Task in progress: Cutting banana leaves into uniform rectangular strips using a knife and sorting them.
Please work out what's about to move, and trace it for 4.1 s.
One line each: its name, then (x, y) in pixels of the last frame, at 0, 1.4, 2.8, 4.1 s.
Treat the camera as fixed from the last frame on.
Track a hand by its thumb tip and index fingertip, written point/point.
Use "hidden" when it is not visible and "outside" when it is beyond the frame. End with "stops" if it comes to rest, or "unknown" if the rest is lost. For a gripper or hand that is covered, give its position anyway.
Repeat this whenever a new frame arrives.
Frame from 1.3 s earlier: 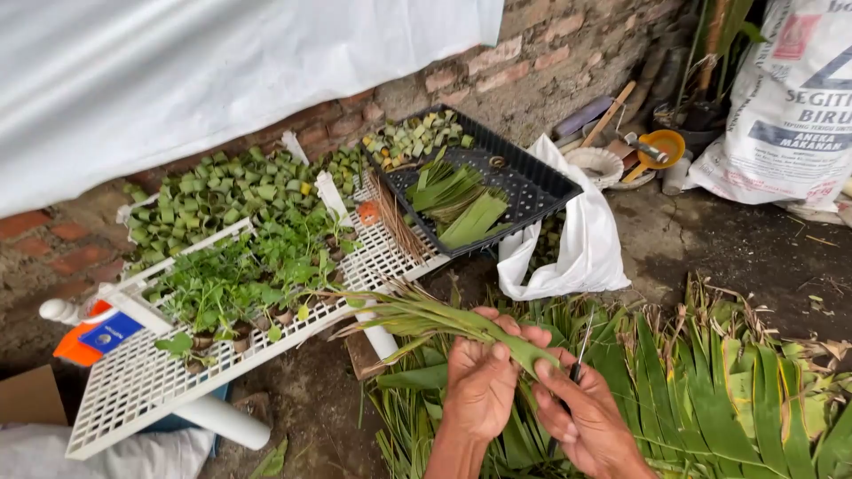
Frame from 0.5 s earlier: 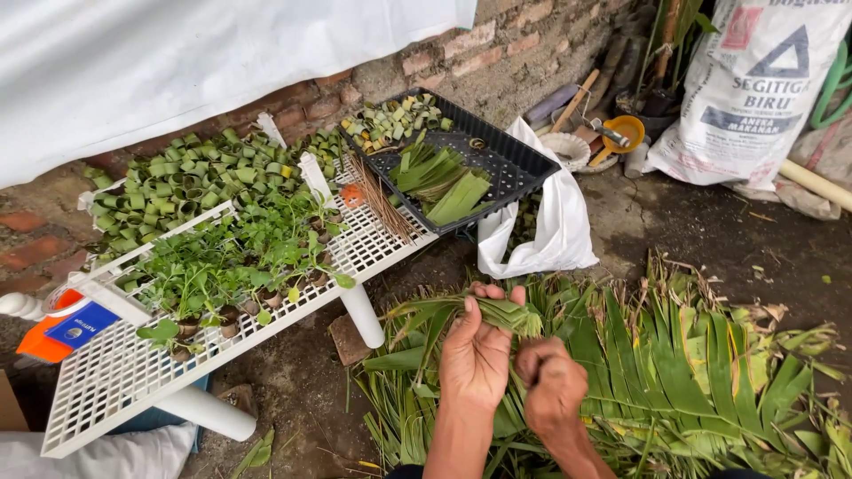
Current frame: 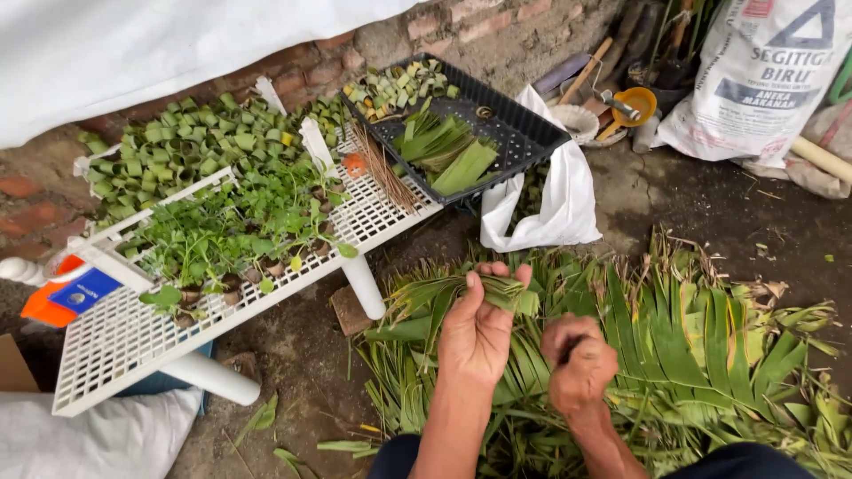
small black-handled knife: (566, 349) (568, 349) (583, 317) (587, 334)
left hand: (474, 277)/(482, 271) (505, 289)/(515, 288) (495, 281)/(505, 273) (513, 285)/(518, 276)
right hand: (576, 337)/(557, 353) (540, 369)/(533, 319) (572, 337)/(552, 338) (555, 323)/(562, 309)

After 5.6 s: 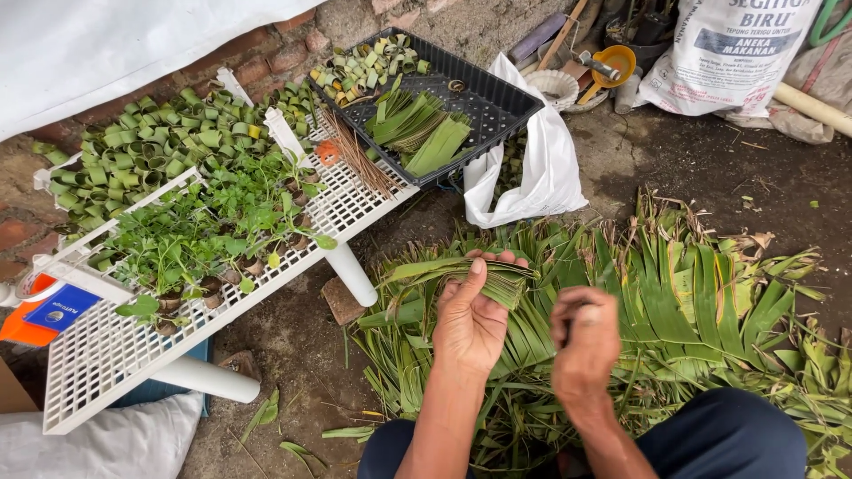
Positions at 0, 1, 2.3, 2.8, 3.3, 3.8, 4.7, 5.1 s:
bundle of green banana leaf strips: (462, 274) (455, 266) (444, 267) (459, 270) (464, 274) (464, 274) (469, 275) (477, 275)
small black-handled knife: (564, 326) (582, 314) (571, 302) (594, 298) (556, 324) (567, 300) (573, 295) (546, 292)
left hand: (483, 264)/(484, 255) (507, 274)/(495, 257) (508, 275)/(490, 253) (496, 271)/(492, 259) (479, 270)/(480, 255) (500, 271)/(494, 254) (489, 274)/(488, 252) (475, 272)/(482, 256)
right hand: (581, 310)/(565, 302) (544, 299)/(550, 285) (535, 301)/(538, 282) (562, 293)/(557, 295) (573, 322)/(552, 321) (517, 309)/(553, 266) (589, 291)/(549, 282) (545, 312)/(528, 305)

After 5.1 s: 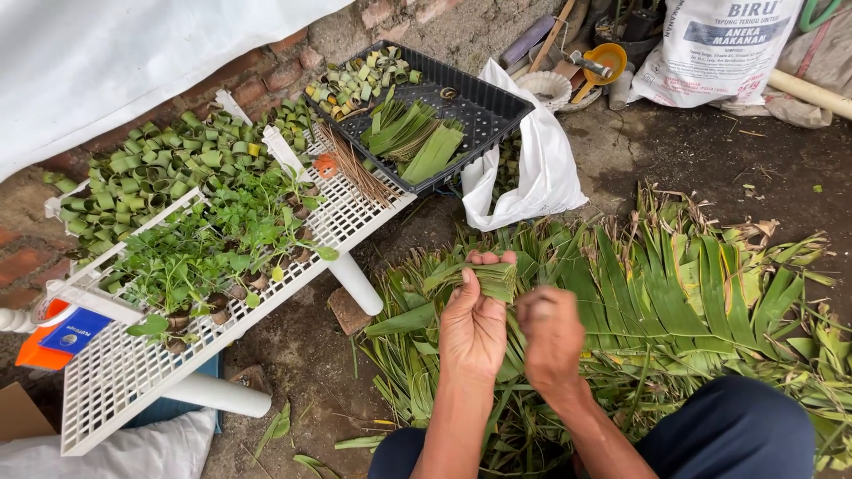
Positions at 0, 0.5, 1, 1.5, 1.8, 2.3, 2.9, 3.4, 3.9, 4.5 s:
bundle of green banana leaf strips: (473, 277) (467, 278) (470, 281) (462, 282) (454, 284) (453, 281) (447, 281) (443, 280) (439, 279) (472, 280)
small black-handled knife: (541, 290) (560, 287) (552, 307) (538, 310) (563, 305) (565, 313) (555, 311) (568, 304) (551, 304) (597, 304)
left hand: (471, 274)/(477, 257) (473, 272)/(476, 258) (481, 269)/(487, 260) (477, 269)/(483, 260) (487, 269)/(486, 267) (490, 270)/(480, 259) (487, 267)/(476, 264) (495, 270)/(480, 260) (499, 270)/(481, 256) (477, 271)/(485, 260)
right hand: (541, 310)/(524, 304) (561, 306)/(544, 297) (531, 300)/(531, 284) (517, 305)/(520, 289) (533, 290)/(526, 283) (533, 298)/(528, 287) (527, 306)/(529, 292) (533, 299)/(531, 291) (527, 298)/(522, 288) (613, 312)/(572, 321)

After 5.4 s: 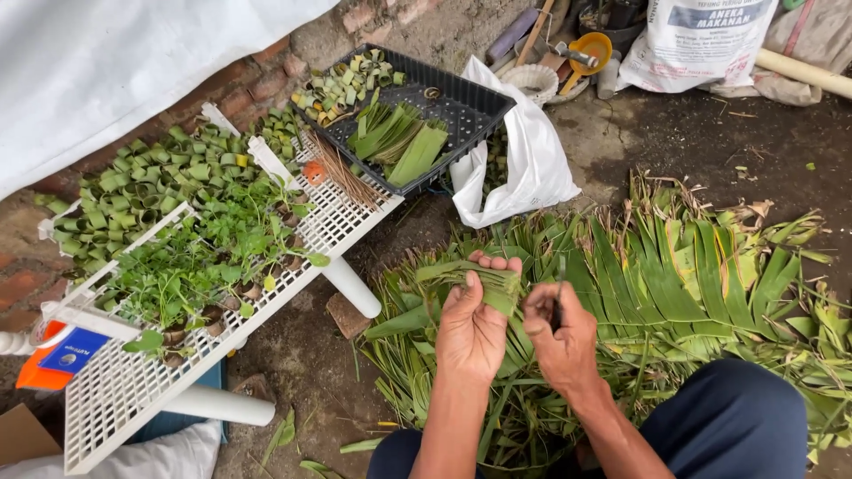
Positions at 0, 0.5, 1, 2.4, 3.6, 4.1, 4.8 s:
bundle of green banana leaf strips: (470, 279) (453, 264) (470, 272) (459, 273) (475, 273) (467, 274) (474, 254)
small black-handled knife: (558, 299) (556, 289) (551, 315) (559, 309) (535, 293) (540, 282) (589, 299)
left hand: (476, 277)/(480, 258) (484, 274)/(490, 251) (479, 280)/(472, 253) (484, 276)/(479, 253) (496, 279)/(496, 258) (496, 277)/(492, 257) (539, 298)/(533, 262)
right hand: (533, 313)/(530, 311) (525, 290)/(527, 310) (565, 304)/(534, 316) (513, 315)/(539, 280) (539, 310)/(534, 322) (547, 303)/(538, 323) (557, 309)/(557, 324)

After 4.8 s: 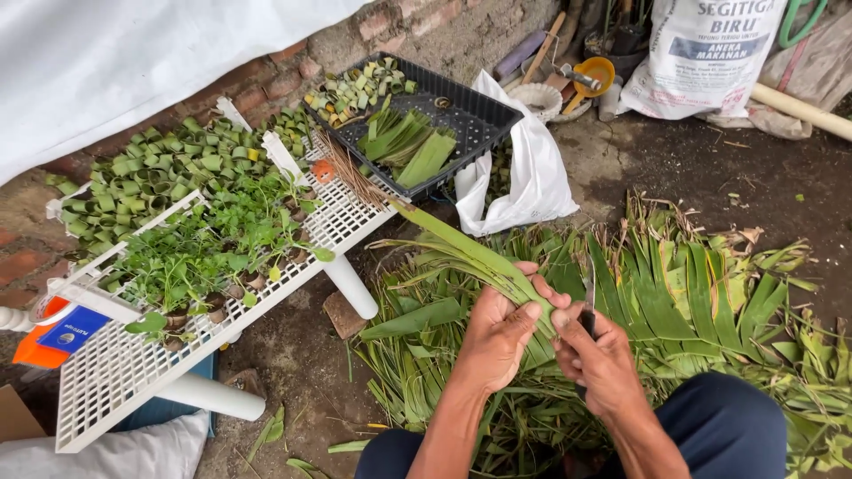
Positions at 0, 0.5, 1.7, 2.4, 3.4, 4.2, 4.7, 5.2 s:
bundle of green banana leaf strips: (481, 261) (456, 259) (561, 258) (500, 268) (563, 283) (543, 287) (546, 289) (545, 234)
small black-handled knife: (588, 310) (558, 339) hidden (585, 347) (587, 293) (638, 319) (566, 336) (566, 277)
left hand: (543, 305)/(538, 271) (498, 286)/(499, 269) (528, 344)/(519, 303) (507, 283)/(520, 279) (555, 345)/(546, 322) (535, 315)/(553, 320) (533, 327)/(542, 322) (534, 268)/(541, 260)
right hand: (557, 319)/(557, 333) (524, 345)/(529, 363) (556, 288)/(568, 269) (554, 345)/(531, 346) (538, 300)/(568, 301) (649, 291)/(608, 289) (563, 320)/(532, 310) (562, 263)/(533, 248)

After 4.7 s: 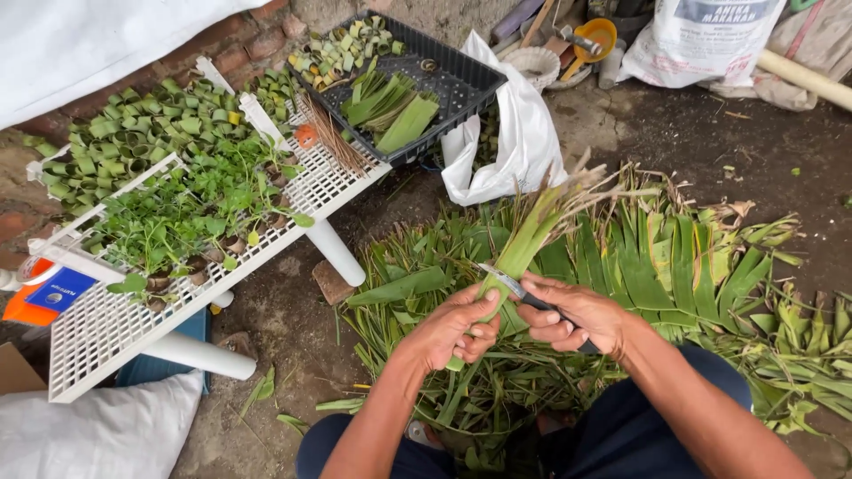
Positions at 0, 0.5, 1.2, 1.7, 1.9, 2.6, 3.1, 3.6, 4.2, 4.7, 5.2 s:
bundle of green banana leaf strips: (515, 257) (515, 201) (416, 200) (463, 205) (495, 210) (485, 215) (476, 215) (475, 220) (480, 214) stops
small black-handled knife: (535, 303) (537, 245) (506, 254) (528, 256) (532, 254) (513, 253) (498, 255) (499, 255) (503, 253) stops
left hand: (499, 293)/(512, 289) (501, 235)/(513, 227) (417, 210)/(440, 198) (459, 227)/(480, 228) (479, 240)/(499, 241) (472, 244)/(482, 238) (457, 252)/(466, 239) (458, 254)/(469, 243) (459, 258)/(463, 238) stops
right hand: (533, 288)/(504, 277) (533, 230)/(508, 216) (474, 259)/(466, 267) (522, 227)/(493, 256) (527, 235)/(497, 229) (509, 240)/(486, 225) (497, 247)/(475, 226) (497, 249)/(474, 229) (502, 244)/(474, 222) (500, 243)/(475, 220) (503, 243)/(480, 217)

